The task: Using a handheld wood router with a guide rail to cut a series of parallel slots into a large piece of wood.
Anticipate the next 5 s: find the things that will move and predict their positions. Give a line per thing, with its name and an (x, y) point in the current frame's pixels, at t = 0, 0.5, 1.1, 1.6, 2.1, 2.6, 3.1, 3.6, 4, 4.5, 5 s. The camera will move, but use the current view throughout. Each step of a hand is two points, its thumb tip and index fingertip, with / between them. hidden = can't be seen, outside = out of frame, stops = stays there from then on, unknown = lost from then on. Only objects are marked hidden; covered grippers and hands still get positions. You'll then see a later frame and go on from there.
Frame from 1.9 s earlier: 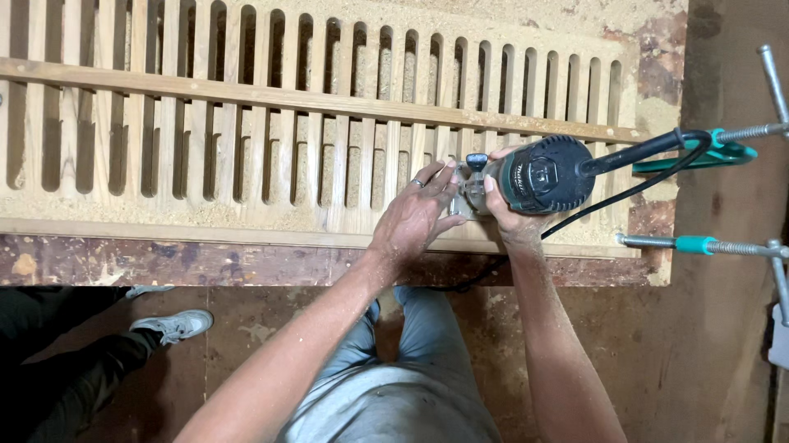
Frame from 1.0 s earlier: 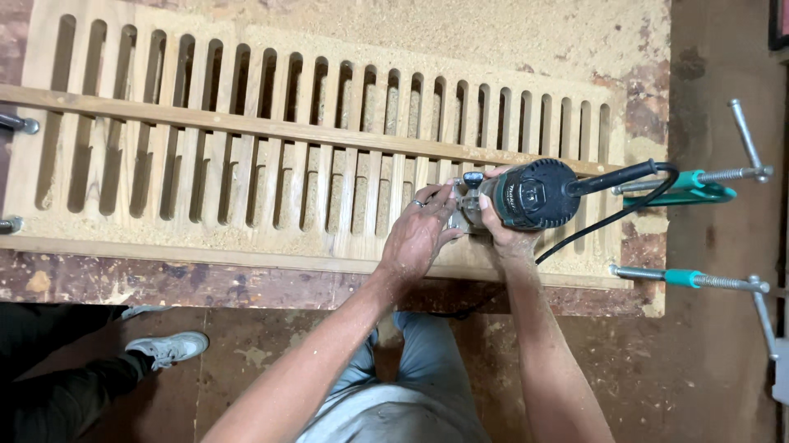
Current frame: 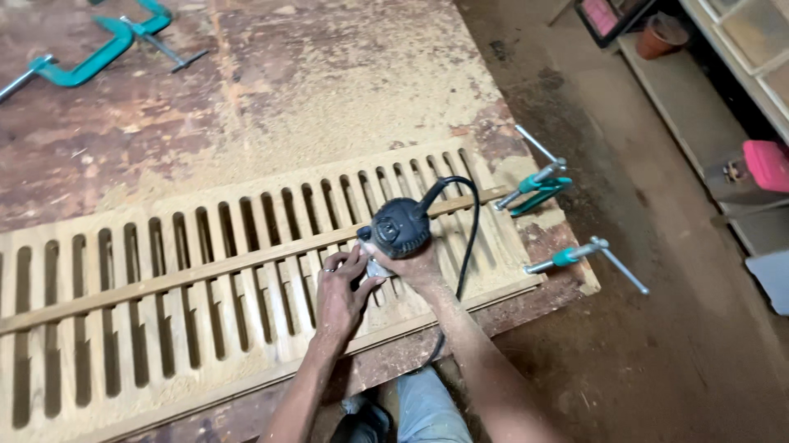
black and teal handheld router: (396, 234) (393, 232) (408, 256) (403, 240) (409, 256) (402, 248) (405, 250) (412, 262) (410, 258) (415, 270) (420, 275)
left hand: (385, 280)/(368, 255) (386, 281)/(371, 256) (379, 300)/(380, 285) (397, 356)/(394, 324) (422, 356)/(421, 320) (437, 348)/(426, 315) (361, 363)/(335, 332) (399, 357)/(363, 283) (407, 343)/(373, 264) (405, 338)/(376, 269) (401, 339)/(378, 274)
right hand: (369, 248)/(385, 226) (370, 254)/(389, 221) (384, 278)/(403, 248) (376, 265)/(392, 230) (382, 272)/(399, 269) (389, 279)/(407, 251) (384, 280)/(397, 239) (389, 293)/(409, 260) (381, 290)/(401, 247) (392, 301)/(409, 262) (391, 306)/(412, 267)

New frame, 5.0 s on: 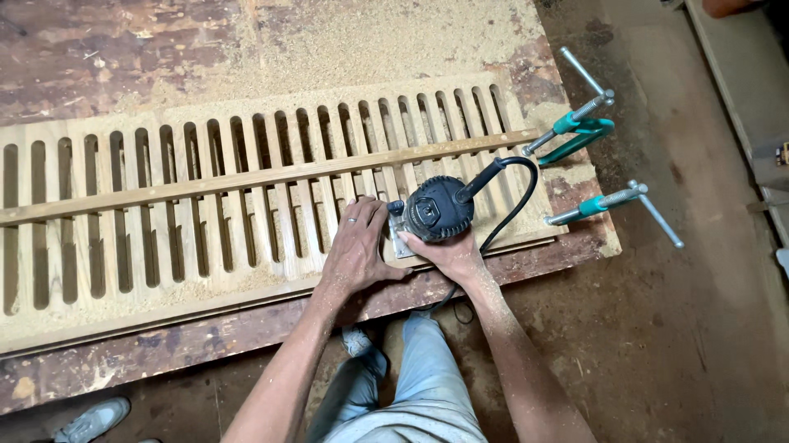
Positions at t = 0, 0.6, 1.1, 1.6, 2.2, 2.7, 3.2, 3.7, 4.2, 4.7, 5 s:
black and teal handheld router: (433, 214) (432, 219) (432, 209) (430, 193) (429, 171) (429, 170) (433, 168) (438, 197) (448, 221) (441, 223) (440, 221)
left hand: (407, 275)/(390, 209) (407, 274)/(387, 213) (408, 275)/(384, 204) (410, 278)/(380, 197) (405, 274)/(379, 191) (370, 250)/(382, 198) (416, 270)/(387, 191) (387, 265)/(392, 220) (386, 175)/(386, 155) (386, 185)/(403, 160) (410, 155)/(412, 134)
right hand: (400, 241)/(425, 206) (395, 243)/(415, 211) (388, 220)/(406, 198) (385, 210)/(405, 182) (379, 192)/(411, 158) (373, 190)/(412, 154) (383, 188)/(409, 154) (389, 214)/(404, 188) (412, 241)/(413, 232) (392, 226)/(417, 213) (400, 237)/(414, 210)

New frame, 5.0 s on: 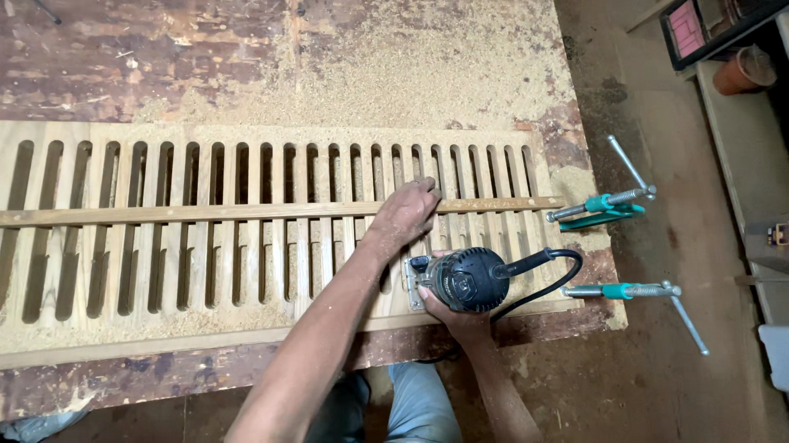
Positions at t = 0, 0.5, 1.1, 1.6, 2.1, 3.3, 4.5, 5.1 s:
black and teal handheld router: (462, 279) (454, 241) (457, 224) (457, 224) (462, 260) (449, 200) (470, 200) (484, 230)
left hand: (438, 205)/(440, 180) (393, 263)/(397, 242) (410, 263)/(407, 236) (417, 265)/(407, 236) (421, 298)/(412, 266) (421, 277)/(401, 254) (457, 279)/(436, 264) (445, 290)/(436, 259)
right hand: (419, 288)/(437, 263) (398, 243)/(425, 228) (401, 235)/(426, 209) (414, 226)/(435, 206) (423, 263)/(443, 243) (416, 199)/(436, 192) (439, 198)/(459, 196) (436, 229)/(477, 211)

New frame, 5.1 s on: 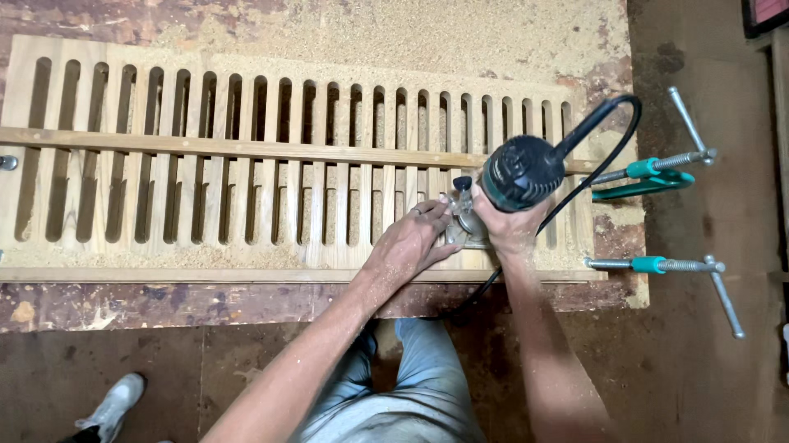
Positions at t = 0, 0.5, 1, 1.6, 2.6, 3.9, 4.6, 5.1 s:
black and teal handheld router: (508, 187) (503, 211) (503, 209) (507, 199) (506, 182) (492, 196) (500, 197) (503, 201)
left hand: (460, 247)/(453, 215) (457, 248)/(449, 215) (453, 244)/(446, 214) (454, 235)/(446, 206) (453, 220)/(447, 193) (447, 239)/(448, 209) (405, 289)/(402, 270) (445, 308)/(440, 271)
right hand: (457, 183)/(503, 166) (452, 198)/(481, 188) (461, 205)/(479, 192) (462, 195)/(479, 181) (462, 175)/(481, 163) (455, 225)/(501, 184) (453, 226)/(482, 189) (456, 228)/(475, 194)

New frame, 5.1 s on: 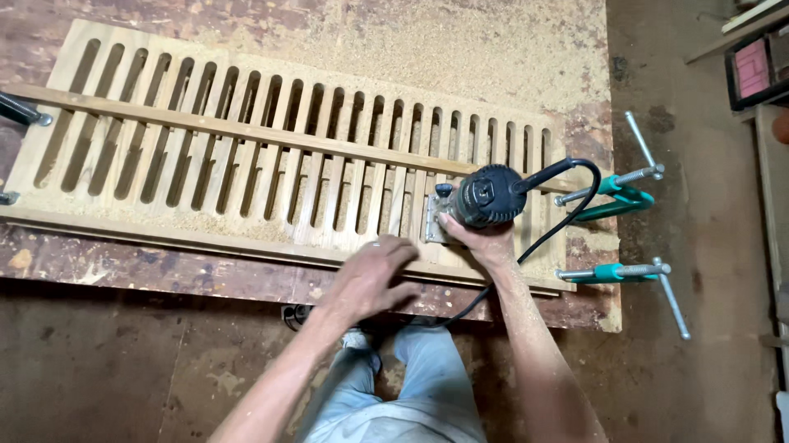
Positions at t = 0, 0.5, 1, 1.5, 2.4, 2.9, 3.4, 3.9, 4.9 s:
black and teal handheld router: (480, 201) (481, 195) (478, 221) (479, 212) (481, 226) (481, 235) (476, 239) (479, 232) (485, 196)
left hand: (417, 296)/(417, 262) (370, 275)/(361, 241) (436, 299)/(426, 208) (437, 287)/(435, 203) (437, 284)/(434, 211) (435, 282)/(432, 213) (432, 281)/(428, 211) (404, 228)/(427, 204) (413, 233)/(426, 207)
right hand: (435, 221)/(455, 192) (438, 217)/(457, 188) (440, 242)/(456, 211) (438, 230)/(456, 204) (439, 241)/(454, 213) (437, 243)/(457, 217) (429, 244)/(455, 217) (431, 231)/(460, 205) (427, 190)/(479, 173)

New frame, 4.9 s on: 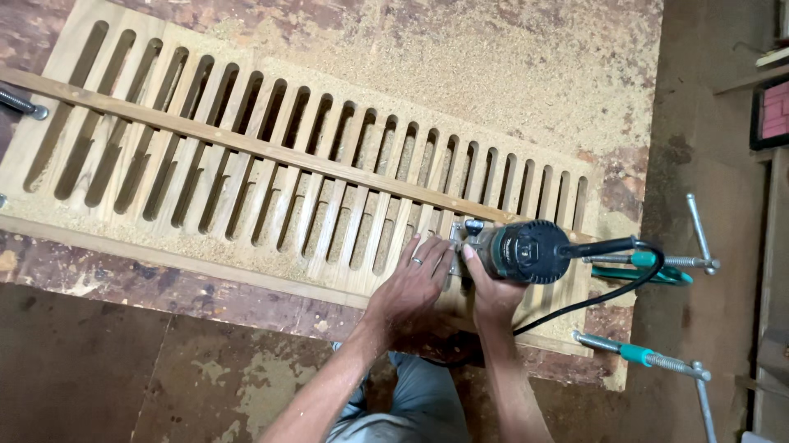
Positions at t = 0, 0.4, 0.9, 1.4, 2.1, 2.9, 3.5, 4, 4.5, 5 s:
black and teal handheld router: (517, 252) (512, 281) (515, 249) (519, 239) (526, 239) (511, 287) (506, 291) (520, 233) (522, 236) (511, 273)
left hand: (434, 279)/(451, 253) (437, 275)/(446, 266) (456, 274)/(452, 240) (453, 264)/(455, 235) (459, 265)/(461, 237) (455, 303)/(452, 279) (442, 305)/(447, 280) (451, 264)/(455, 232) (460, 267)/(462, 233) (452, 305)/(457, 268)
right hand: (455, 236)/(512, 225) (455, 270)/(497, 254) (456, 239)/(509, 224) (461, 226)/(518, 222) (467, 241)/(510, 217) (462, 284)/(495, 263) (456, 287)/(491, 266) (466, 234)/(512, 214) (473, 235)/(501, 219) (467, 268)/(482, 253)

